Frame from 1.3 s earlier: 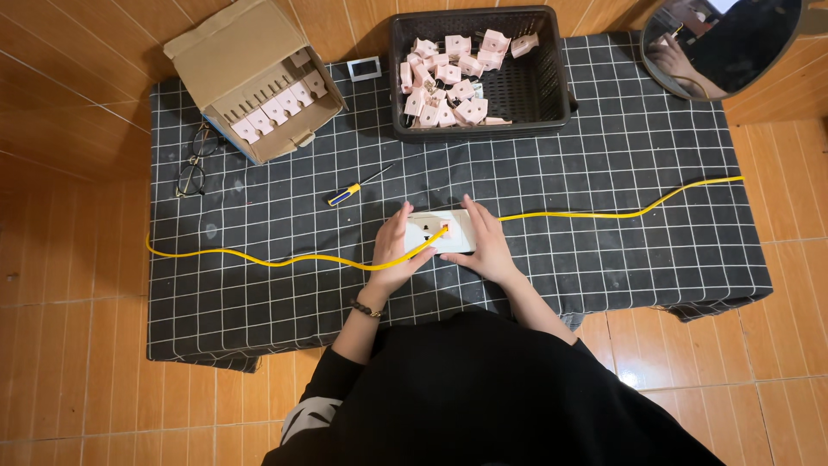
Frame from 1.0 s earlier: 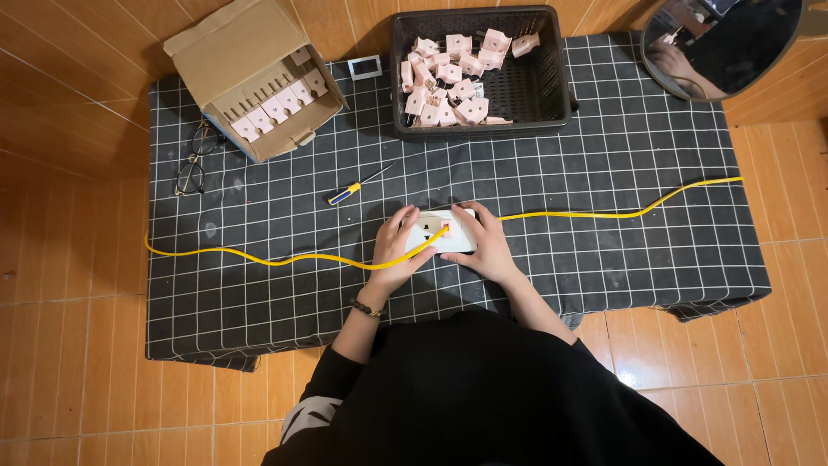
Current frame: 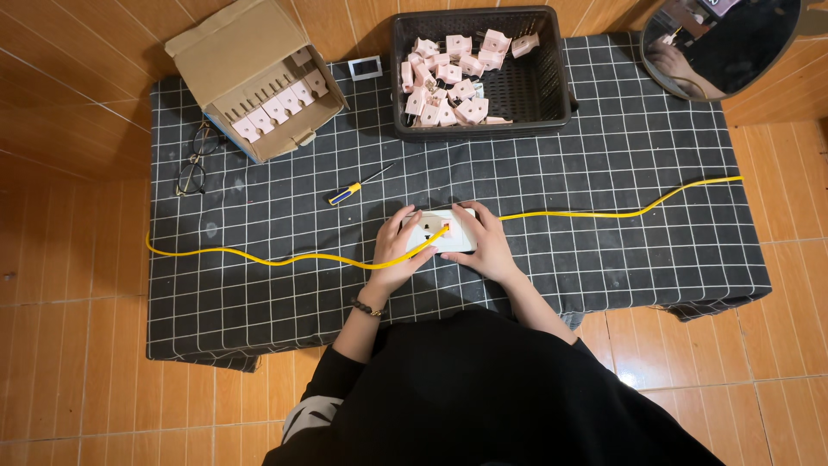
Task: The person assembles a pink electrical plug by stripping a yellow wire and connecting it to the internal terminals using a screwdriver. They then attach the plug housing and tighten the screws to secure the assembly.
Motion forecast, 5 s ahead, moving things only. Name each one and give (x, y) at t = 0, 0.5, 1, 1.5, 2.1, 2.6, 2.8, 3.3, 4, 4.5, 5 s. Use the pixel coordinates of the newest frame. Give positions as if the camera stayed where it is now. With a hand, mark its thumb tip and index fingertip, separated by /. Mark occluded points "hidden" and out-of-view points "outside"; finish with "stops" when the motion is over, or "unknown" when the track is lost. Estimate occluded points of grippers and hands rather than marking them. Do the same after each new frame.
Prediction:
white power socket box: (441, 232) (442, 232) (441, 232) (441, 232) (440, 232) (440, 233) (483, 210) (616, 196) stops
yellow wire: (296, 258) (296, 258) (296, 258) (296, 258) (296, 258) (297, 249) (294, 257) (295, 249) (294, 235) (297, 232) (299, 230)
yellow and blue screwdriver: (354, 188) (354, 188) (354, 188) (354, 188) (354, 188) (354, 188) (354, 188) (354, 188) (354, 188) (368, 190) (406, 212)
pink plug housing: (446, 228) (446, 228) (446, 228) (446, 228) (446, 228) (448, 237) (442, 226) (439, 201) (444, 193) stops
left hand: (438, 246)/(423, 207) (439, 247)/(423, 207) (438, 246)/(422, 205) (439, 246)/(423, 206) (438, 246)/(419, 202) (452, 244)/(456, 232) (433, 236)/(437, 226) (410, 219)/(423, 202) (444, 245)/(449, 235) (360, 196)/(368, 181) (405, 219)/(409, 208)
right hand: (439, 257)/(452, 202) (440, 258)/(452, 201) (439, 257)/(451, 203) (438, 258)/(452, 202) (439, 258)/(453, 201) (439, 263)/(451, 207) (479, 235)/(508, 194) (575, 203)/(646, 195) (449, 176)/(425, 168) stops

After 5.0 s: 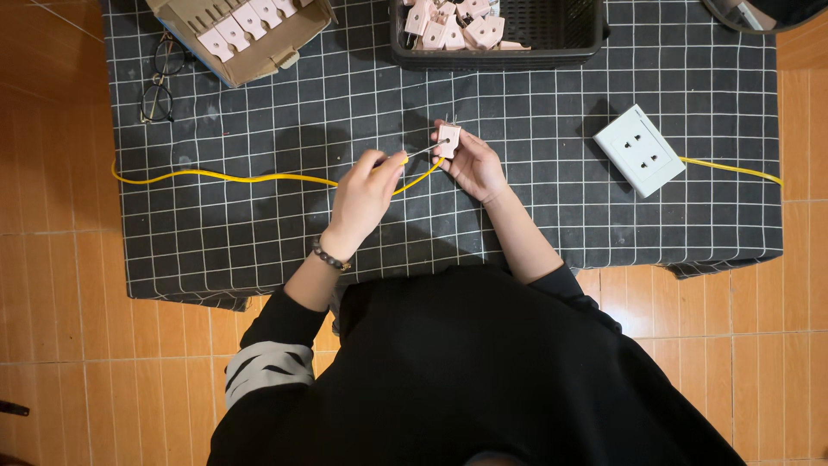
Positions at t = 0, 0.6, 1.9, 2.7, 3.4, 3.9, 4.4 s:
yellow and blue screwdriver: (402, 159) (401, 156) (395, 147) (395, 145) (396, 143) (393, 147) (394, 159)
left hand: (401, 168)/(405, 155) (402, 163)/(409, 152) (395, 138)/(397, 138) (390, 151)/(399, 133) (397, 140)/(400, 137) (392, 144)/(390, 148) (395, 158)/(393, 154)
right hand: (455, 120)/(426, 109) (448, 124)/(432, 110) (455, 123)/(444, 108) stops

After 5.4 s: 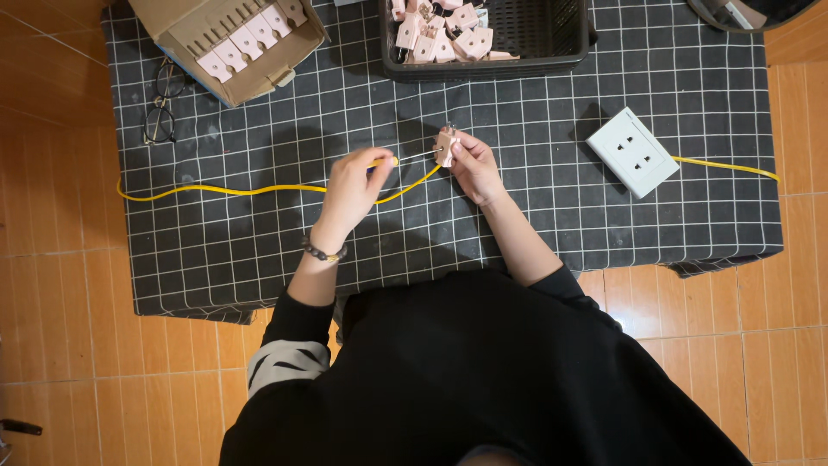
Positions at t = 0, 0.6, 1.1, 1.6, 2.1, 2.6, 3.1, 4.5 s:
yellow and blue screwdriver: (392, 162) (379, 158) (383, 160) (409, 191) (413, 201) (415, 206) (401, 179) (394, 168)
pink plug housing: (446, 149) (443, 147) (448, 144) (471, 136) (494, 127) stops
metal plug prong: hidden hidden hidden (432, 129) (438, 130) (442, 134) (444, 136) (446, 148)
left hand: (394, 161)/(395, 160) (374, 157)/(379, 152) (394, 164)/(387, 154) (409, 189)/(407, 180) (411, 196)/(410, 187) (411, 200)/(413, 191) (402, 186)/(404, 173) (395, 161)/(388, 177)
right hand: (446, 132)/(436, 114) (435, 132)/(437, 124) (439, 125)/(439, 124) (461, 117)/(466, 108) (432, 165)/(433, 155) (439, 135)/(436, 137) (451, 130)/(445, 122) (444, 138)/(439, 133)

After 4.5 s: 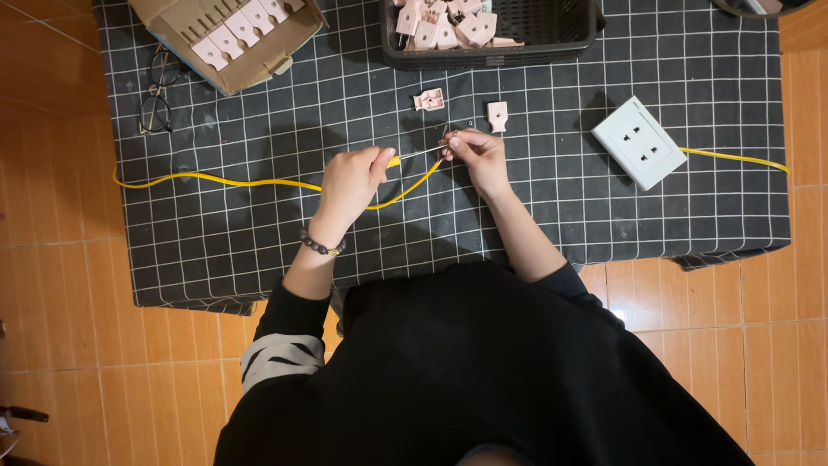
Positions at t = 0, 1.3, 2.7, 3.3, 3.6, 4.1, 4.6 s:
yellow and blue screwdriver: (393, 160) (414, 185) (381, 180) (380, 183) (383, 182) stops
left hand: (394, 154)/(387, 170) (416, 186)/(416, 177) (381, 186)/(384, 175) (377, 190)/(383, 176) (377, 187)/(384, 175) (384, 181)/(391, 160) (382, 171)/(381, 182)
right hand: (445, 130)/(439, 124) (458, 137)/(455, 133) (452, 150)/(444, 148) (451, 156)/(446, 152) (450, 161)/(445, 160) (456, 159)/(452, 156) (456, 161)/(453, 157)

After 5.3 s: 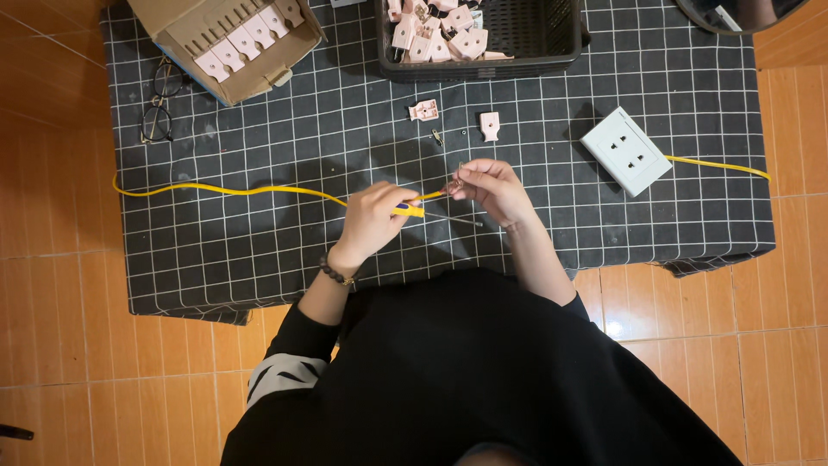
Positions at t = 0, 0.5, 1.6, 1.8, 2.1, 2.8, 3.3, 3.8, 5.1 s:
yellow and blue screwdriver: (417, 211) (426, 220) (404, 206) (399, 200) (409, 193) (416, 200) (400, 202) (399, 205) (411, 201)
pink plug housing: (489, 126) (489, 126) (488, 123) (473, 146) (453, 191) (451, 204) (466, 181) stops
metal plug prong: (455, 184) (471, 160) (425, 202) (422, 195) (434, 185) (438, 196) (460, 171) stops
left hand: (411, 207)/(416, 200) (420, 219)/(423, 210) (413, 203)/(416, 199) (413, 198)/(416, 193) (423, 190)/(429, 185) (423, 197)/(431, 190) (401, 210)/(405, 192) (400, 212)/(402, 197) (411, 206)/(406, 206)
right hand: (460, 171)/(452, 175) (473, 150)/(468, 151) (476, 124)/(497, 111) (482, 139)/(465, 140) (462, 180)/(442, 189) (441, 206)/(435, 214) (460, 182)/(454, 174) (458, 180)/(456, 171) (460, 181)/(459, 169)

